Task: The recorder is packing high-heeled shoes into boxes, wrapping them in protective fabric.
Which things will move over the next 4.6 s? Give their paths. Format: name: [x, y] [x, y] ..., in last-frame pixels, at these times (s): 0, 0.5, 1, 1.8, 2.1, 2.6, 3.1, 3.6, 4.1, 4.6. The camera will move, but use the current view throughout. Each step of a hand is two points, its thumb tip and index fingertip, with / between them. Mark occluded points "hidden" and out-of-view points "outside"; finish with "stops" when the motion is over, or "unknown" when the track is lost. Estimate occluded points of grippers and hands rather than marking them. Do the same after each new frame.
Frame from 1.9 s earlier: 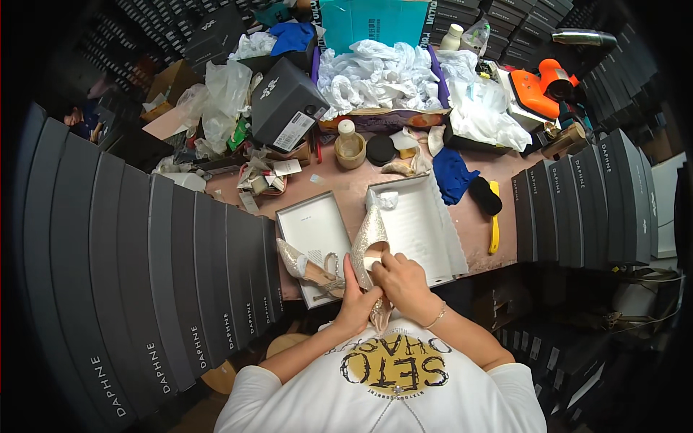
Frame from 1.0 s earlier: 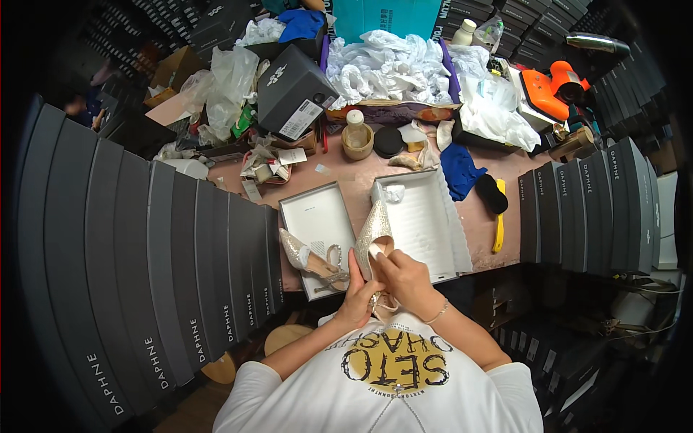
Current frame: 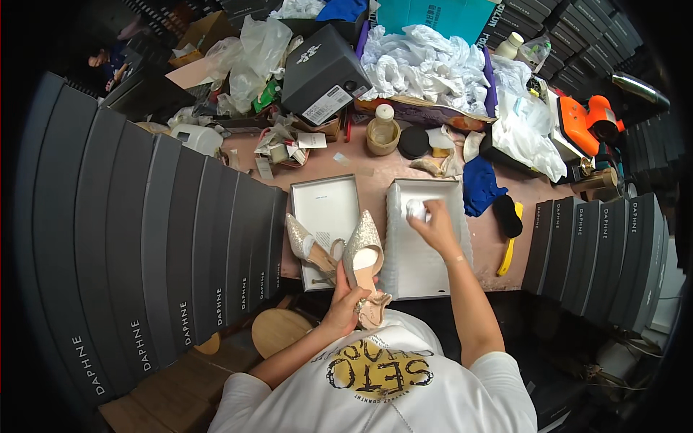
glittery gold high-heeled shoe: [364, 260] [391, 252] [419, 262] [441, 244] stops
glittery gold high-heeled shoe: [311, 248] [311, 248] [311, 248] [348, 265] [365, 268] [370, 269] [376, 268] [373, 271] [366, 258] [354, 250]
small white tissue wad: [417, 211] [392, 263] hidden hidden hidden hidden hidden hidden hidden hidden
small white tissue wad: [306, 245] [306, 245] [306, 245] [386, 232] [424, 226] [414, 200] stops
left hand: [367, 292]/[350, 257] [391, 292]/[361, 249] [403, 295]/[391, 257] [356, 288]/[361, 270] [368, 285]/[377, 268] [352, 258]/[377, 262] [356, 258]/[382, 262] [352, 260]/[377, 263] [344, 253]/[372, 256] [343, 213]/[356, 222]
right hand: [410, 221]/[421, 199] [387, 276]/[397, 263] [419, 252]/[437, 204] [348, 264]/[345, 258] [420, 245]/[427, 227] [381, 274]/[385, 270] [381, 272]/[386, 266] [413, 264]/[416, 258] [350, 255]/[356, 251] [335, 261]/[347, 258]

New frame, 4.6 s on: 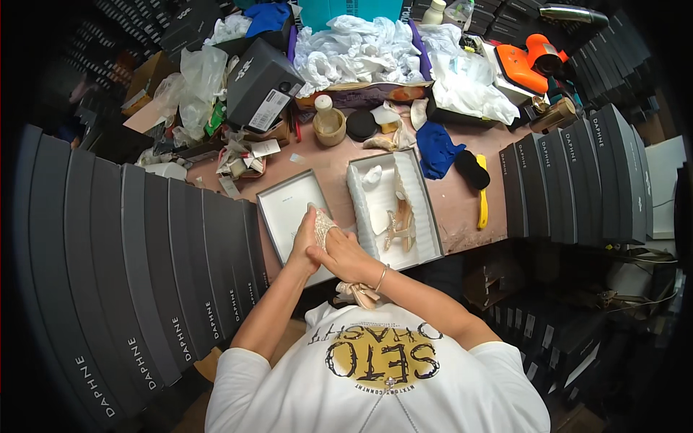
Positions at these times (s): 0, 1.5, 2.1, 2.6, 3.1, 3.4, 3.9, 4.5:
glittery gold high-heeled shoe: [402, 214] [402, 214] [402, 214] [402, 214] [402, 214] [402, 214] [400, 204] [380, 217]
glittery gold high-heeled shoe: [327, 237] [348, 238] [346, 236] [345, 223] [351, 226] [346, 232] [294, 226] [299, 224]
small white tissue wad: [372, 176] [372, 176] [377, 173] [353, 235] [353, 228] hidden hidden hidden
left hand: [309, 206]/[325, 212] [359, 276]/[349, 239] [356, 265]/[351, 240] [362, 255]/[341, 226] [364, 264]/[353, 232] [348, 258]/[345, 230] [293, 231]/[293, 229] [304, 241]/[307, 230]
right hand: [310, 250]/[324, 247] [361, 260]/[363, 253] [379, 186]/[376, 177] [362, 230]/[364, 208] [355, 233]/[364, 209] [348, 230]/[359, 191] [410, 221]/[422, 199] [394, 235]/[382, 225]

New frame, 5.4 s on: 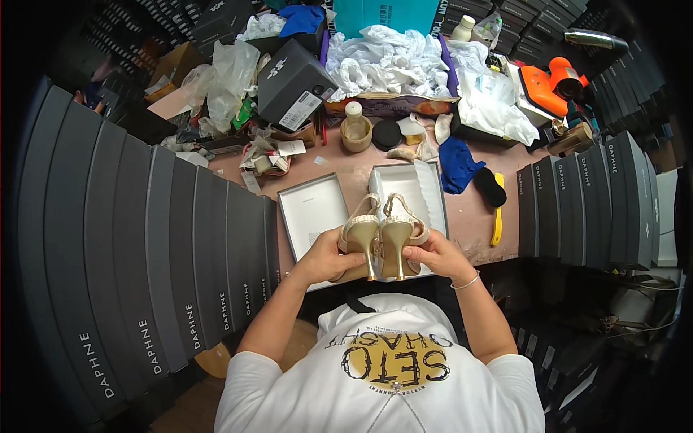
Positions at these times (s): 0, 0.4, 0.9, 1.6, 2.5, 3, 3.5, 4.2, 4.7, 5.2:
glittery gold high-heeled shoe: [397, 238] [401, 247] [397, 248] [424, 242] stops
glittery gold high-heeled shoe: [358, 240] [357, 254] [354, 255] [319, 237] [314, 231] stops
white fabric shoe bag: hidden hidden hidden hidden [449, 102] [439, 147] [429, 184] [417, 157] [318, 184] [263, 191]
crumpled bluish-white tissue paper: hidden hidden hidden hidden [450, 79] [450, 79] [414, 91] [436, 71] hidden hidden
left hand: [367, 257]/[369, 243] [354, 227]/[369, 227] [352, 229]/[366, 228] [305, 248]/[313, 237] [425, 135]/[404, 115] [426, 158]/[426, 129] [404, 186]/[401, 171] [392, 181]/[377, 154] [272, 200]/[270, 182] [261, 215]/[261, 204]
right hand: [404, 252]/[394, 241] [401, 227]/[389, 223] [397, 230]/[388, 227] [448, 182]/[446, 172] [449, 131]/[446, 120] [449, 111]/[469, 79] [425, 87]/[420, 84] [413, 167]/[410, 142] [374, 191]/[374, 171] [327, 270]/[318, 237]

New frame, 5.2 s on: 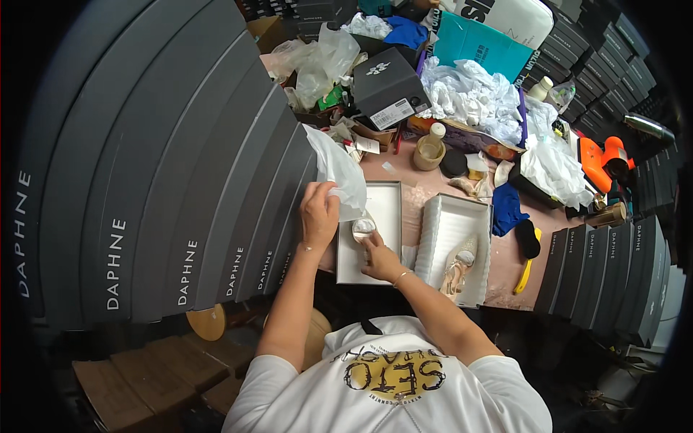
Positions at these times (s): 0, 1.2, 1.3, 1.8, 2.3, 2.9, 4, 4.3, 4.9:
white fabric shoe bag: [339, 173] [431, 197] [444, 216] [548, 293] [538, 273] [531, 275] stops
white fabric shoe bag: hidden hidden hidden hidden [552, 169] [559, 173] [547, 140] [522, 147] [433, 199]
left hand: [331, 195]/[334, 184] [438, 256]/[454, 242] [443, 262]/[461, 251] [485, 293]/[499, 278] [531, 182]/[523, 173] [540, 204]/[541, 201] [532, 130]/[535, 126] [492, 129]/[490, 122] [404, 187]/[401, 173]
right hand: [363, 270]/[364, 236] [426, 248]/[423, 237] [437, 247]/[432, 232] [552, 285]/[549, 271] [528, 278]/[533, 268] [563, 182]/[574, 168] [529, 194]/[528, 189] [543, 183]/[549, 170] [471, 219]/[479, 204]

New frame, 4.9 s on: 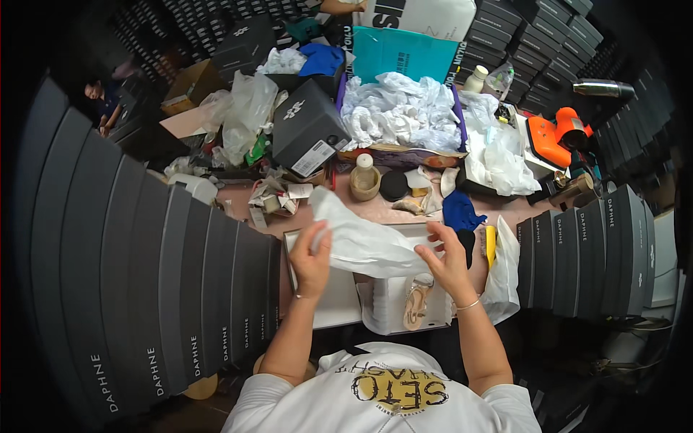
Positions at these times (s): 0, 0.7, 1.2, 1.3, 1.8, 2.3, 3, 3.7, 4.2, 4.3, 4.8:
glittery gold high-heeled shoe: [418, 300] [418, 300] [418, 284] [419, 283] [418, 283] [381, 293] hidden hidden hidden hidden hidden
white fabric shoe bag: [368, 240] [367, 294] [325, 279] [323, 264] [301, 269] [345, 257] [373, 256] [382, 266] [382, 282] [400, 290] [421, 285]
left hand: [335, 236]/[329, 223] [337, 278]/[331, 258] [276, 245]/[280, 241] [290, 247]/[291, 244] [264, 235]/[269, 232] [346, 269]/[346, 268] [413, 323]/[412, 312] [422, 343]/[417, 330] [442, 358]/[442, 346] [430, 351]/[424, 322] [384, 333]/[384, 316]
right hand: [414, 251]/[421, 232] [366, 292]/[361, 295] [406, 304]/[419, 285] [406, 311]/[422, 285] [420, 309]/[434, 275] [399, 297]/[382, 282] [430, 279]/[419, 280] [408, 275]/[394, 271] [405, 299]/[391, 289] [418, 297]/[404, 286] [432, 285]/[425, 264]

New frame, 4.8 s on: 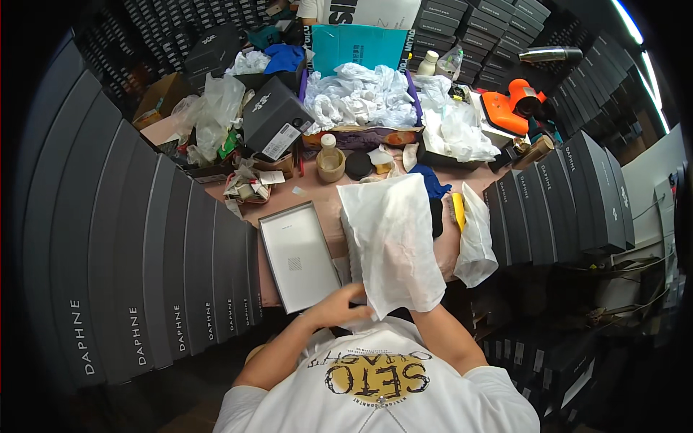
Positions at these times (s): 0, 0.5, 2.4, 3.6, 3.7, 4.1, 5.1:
white fabric shoe bag: [475, 240] [475, 240] [475, 240] [382, 249] [368, 248] [369, 245] [365, 233]
white fabric shoe bag: [392, 245] [288, 217] [380, 237] hidden hidden hidden hidden
left hand: [363, 296]/[362, 285] [316, 258]/[310, 246] [368, 274]/[371, 257] [389, 262]/[407, 268] [377, 261]/[396, 266] [356, 244]/[341, 201] [365, 271]/[388, 259]
right hand: [400, 238]/[391, 221] [370, 265]/[359, 246] [401, 258]/[407, 233] [385, 299]/[366, 302] [382, 306]/[365, 310] [386, 295]/[392, 257] [390, 278]/[388, 269]

